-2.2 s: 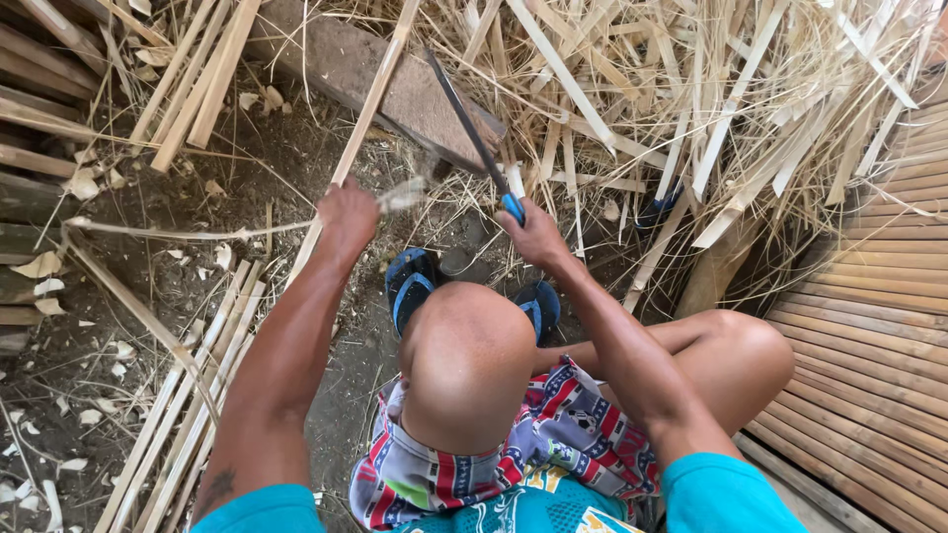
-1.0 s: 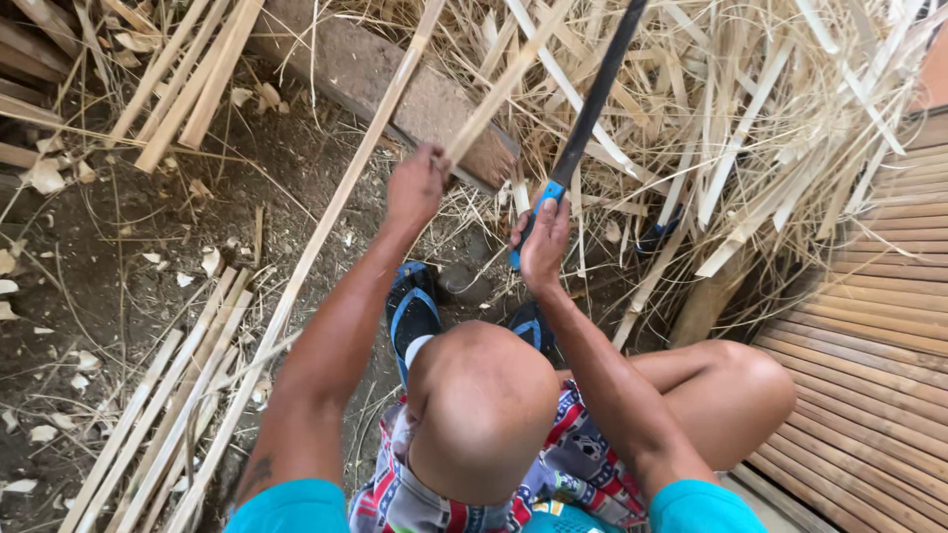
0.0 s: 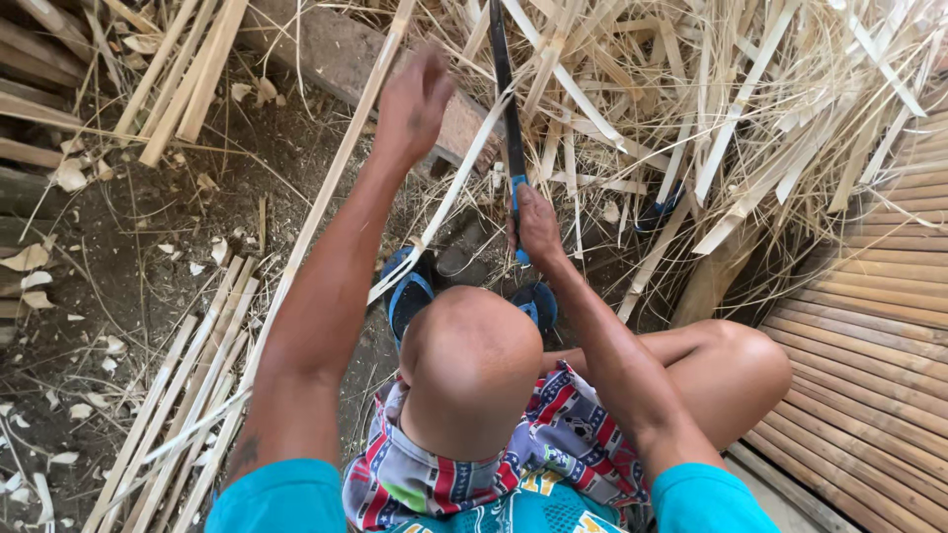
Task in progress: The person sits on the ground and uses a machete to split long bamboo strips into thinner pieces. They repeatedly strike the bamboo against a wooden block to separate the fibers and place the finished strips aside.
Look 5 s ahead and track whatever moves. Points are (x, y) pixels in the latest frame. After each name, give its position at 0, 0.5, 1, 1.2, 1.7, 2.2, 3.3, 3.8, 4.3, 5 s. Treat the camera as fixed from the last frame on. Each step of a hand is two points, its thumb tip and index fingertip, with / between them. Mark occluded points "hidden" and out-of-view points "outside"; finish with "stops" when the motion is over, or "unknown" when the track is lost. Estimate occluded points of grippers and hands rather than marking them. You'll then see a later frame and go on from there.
machete with blue handle: (511, 126) (523, 129) (535, 129) (559, 113) (483, 146) (497, 154) (423, 106) (500, 110) (481, 140) (476, 137)
long bamboo strip: (318, 204) (318, 204) (318, 204) (318, 204) (318, 204) (318, 204) (240, 227) (359, 167) (306, 268) (310, 269)
thin flexible bamboo sliver: (415, 252) (404, 232) (422, 154) (442, 120) (220, 201) hidden hidden hidden hidden hidden
left hand: (446, 84)/(441, 77) (411, 256)/(392, 229) (416, 168)/(411, 180) (440, 144)/(435, 156) (405, 173)/(405, 174) (498, 73)/(513, 48) (260, 233)/(247, 222) (394, 127)/(368, 87) (312, 287)/(312, 276) (310, 271)/(306, 277)
right hand: (522, 187)/(510, 206) (527, 179)/(516, 194) (528, 168)/(526, 181) (541, 200)/(543, 186) (514, 214)/(521, 224) (516, 217)/(518, 233) (434, 143)/(427, 146) (501, 172)/(501, 179) (480, 203)/(485, 205) (478, 202)/(486, 207)

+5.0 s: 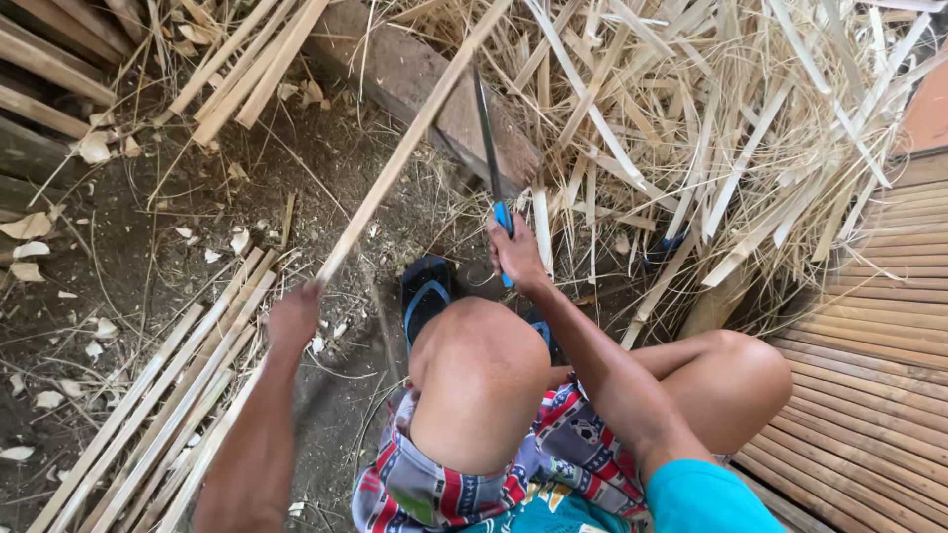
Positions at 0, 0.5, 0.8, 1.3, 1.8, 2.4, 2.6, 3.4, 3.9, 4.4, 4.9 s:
machete with blue handle: (492, 166) (490, 171) (496, 165) (497, 177) (488, 176) (465, 171) (442, 178) (399, 214) (389, 240) (401, 208) (461, 153)
long bamboo strip: (326, 275) (327, 287) (361, 245) (395, 250) (352, 244) (367, 231) (362, 241) (351, 244) (340, 269) (364, 262) (366, 261)
left hand: (316, 281)/(308, 288) (319, 276)/(284, 268) (364, 248)/(361, 258) (395, 249)/(386, 238) (378, 297)/(346, 251) (386, 257)/(376, 230) (379, 271)/(371, 260) (363, 268)/(358, 266) (343, 304)/(336, 312) (367, 288)/(368, 300) (362, 304)/(348, 291)
right hand: (489, 225)/(496, 230) (487, 224)/(493, 231) (492, 226)/(496, 224) (492, 225)/(494, 234) (504, 224)/(496, 232) (501, 234)/(516, 221) (492, 234)/(512, 228) (450, 253)/(476, 252) (469, 239)/(496, 234) (460, 248)/(485, 244) (498, 199)/(522, 203)

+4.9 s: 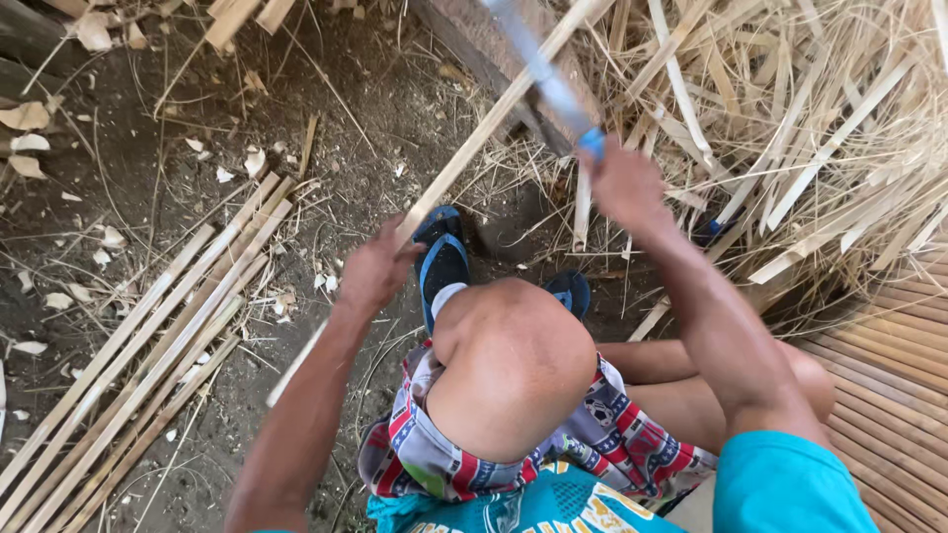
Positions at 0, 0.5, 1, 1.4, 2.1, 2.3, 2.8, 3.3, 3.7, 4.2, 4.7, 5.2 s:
machete with blue handle: (551, 86) (621, 77) (482, 126) (594, 75) (550, 92) (487, 129) (471, 168) (648, 62) (699, 55) (488, 140) (464, 221) (488, 136)
long bamboo strip: (430, 200) (419, 209) (426, 195) (436, 191) (443, 190) (466, 170) (419, 217) (389, 250) (374, 264) (413, 232) (407, 237) (420, 218)
left hand: (407, 240)/(393, 222) (389, 255)/(383, 243) (414, 238)/(410, 234) (432, 207)/(421, 196) (443, 204)/(442, 193) (471, 181)/(469, 180) (425, 227)/(401, 222) (390, 254)/(375, 261) (375, 273)/(362, 285) (417, 241)/(409, 250) (407, 247)/(401, 251) (415, 231)/(413, 223)
right hand: (582, 151)/(605, 160) (622, 128)/(652, 139) (542, 203)/(566, 199) (614, 129)/(637, 144) (594, 158)/(620, 165) (550, 195)/(571, 196) (542, 219)/(562, 213) (652, 122)/(672, 135) (678, 111)/(673, 134) (542, 216)/(569, 211) (558, 217)/(579, 221) (537, 221)/(561, 217)

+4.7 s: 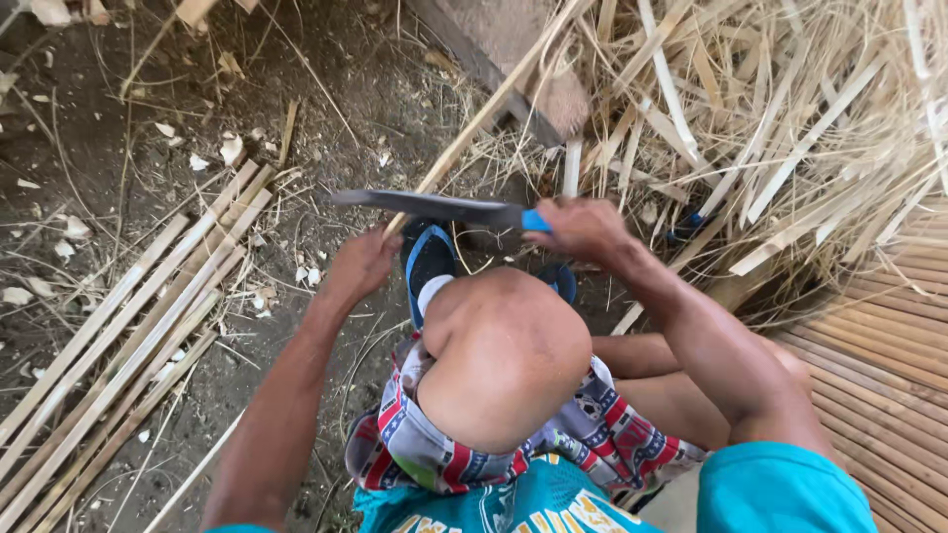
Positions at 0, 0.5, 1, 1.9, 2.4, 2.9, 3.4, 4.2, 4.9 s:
machete with blue handle: (452, 210) (477, 122) (593, 78) (577, 91) (617, 57) (506, 120) (701, 45) (628, 54) (442, 179)
long bamboo strip: (394, 227) (407, 206) (448, 164) (460, 147) (380, 215) (384, 208) (350, 251) (394, 223) (407, 210)
left hand: (394, 236)/(388, 241) (402, 220)/(400, 211) (454, 190)/(436, 153) (457, 163)/(459, 137) (381, 221)/(374, 213) (392, 226)/(379, 219) (358, 258)/(342, 258) (397, 239)/(382, 238) (412, 211)/(404, 220)
right hand: (547, 206)/(567, 210) (526, 209)/(549, 206) (607, 142)/(618, 160) (592, 148)/(608, 158) (630, 109)/(646, 128) (564, 174)/(585, 166) (688, 94)/(680, 112) (631, 108)/(648, 123) (515, 224)/(542, 211)

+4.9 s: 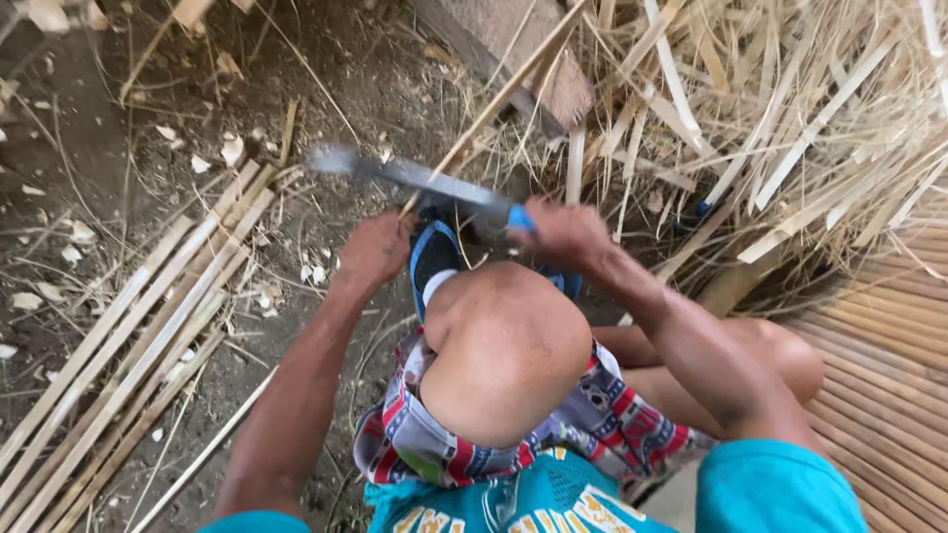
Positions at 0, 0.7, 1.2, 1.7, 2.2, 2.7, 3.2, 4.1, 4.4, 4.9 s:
machete with blue handle: (437, 184) (584, 81) (578, 73) (542, 105) (497, 102) (618, 71) (485, 144) (517, 126) (595, 91) (610, 92)
long bamboo strip: (403, 215) (455, 147) (379, 200) (448, 154) (379, 221) (345, 264) (391, 235) (387, 231) (427, 190) (394, 245)
left hand: (408, 216)/(400, 225) (469, 145)/(463, 149) (383, 219)/(369, 208) (449, 166)/(451, 165) (385, 230)/(376, 216) (343, 275)/(337, 266) (389, 242)/(396, 243) (379, 246)/(380, 226) (430, 212)/(420, 186) (397, 256)/(388, 246)
right hand: (511, 227)/(538, 213) (601, 143)/(624, 155) (608, 139)/(633, 147) (572, 187)/(597, 176) (553, 173)/(580, 169) (652, 142)/(660, 143) (542, 210)/(564, 209) (579, 191)/(598, 193) (615, 161)/(636, 171) (624, 153)/(641, 167)

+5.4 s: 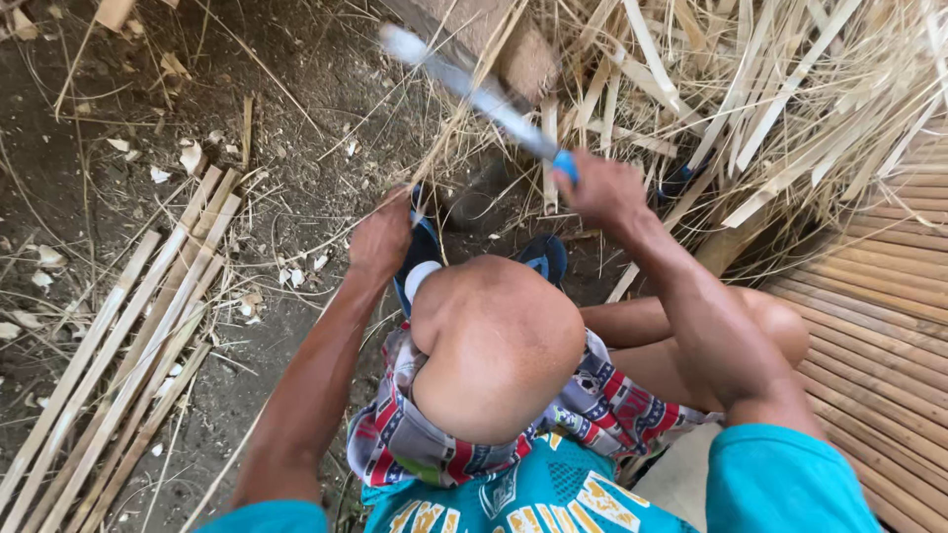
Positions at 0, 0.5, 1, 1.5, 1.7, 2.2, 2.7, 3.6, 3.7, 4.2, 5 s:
machete with blue handle: (486, 101) (575, 50) (488, 92) (587, 43) (423, 193) (617, 41) (439, 185) (533, 56) (519, 69) (580, 31) (639, 43)
long bamboo strip: (409, 190) (372, 247) (384, 222) (368, 219) (375, 205) (360, 229) (379, 208) (347, 209) (358, 203) (344, 208) (348, 209)
left hand: (399, 204)/(397, 201) (371, 258)/(364, 251) (385, 232)/(378, 233) (374, 236)/(360, 216) (365, 217)/(360, 207) (359, 242)/(347, 230) (383, 217)/(375, 218) (357, 228)/(356, 215) (373, 210)/(360, 207) (354, 216)/(351, 206) (354, 214)/(339, 225)
right hand: (554, 172)/(576, 173) (598, 114)/(611, 113) (543, 180)/(572, 174) (603, 112)/(630, 113) (509, 212)/(534, 203) (612, 92)/(634, 108) (528, 193)/(549, 181) (582, 131)/(612, 126) (568, 145)/(594, 143) (610, 93)/(623, 119) (635, 100)/(642, 97)

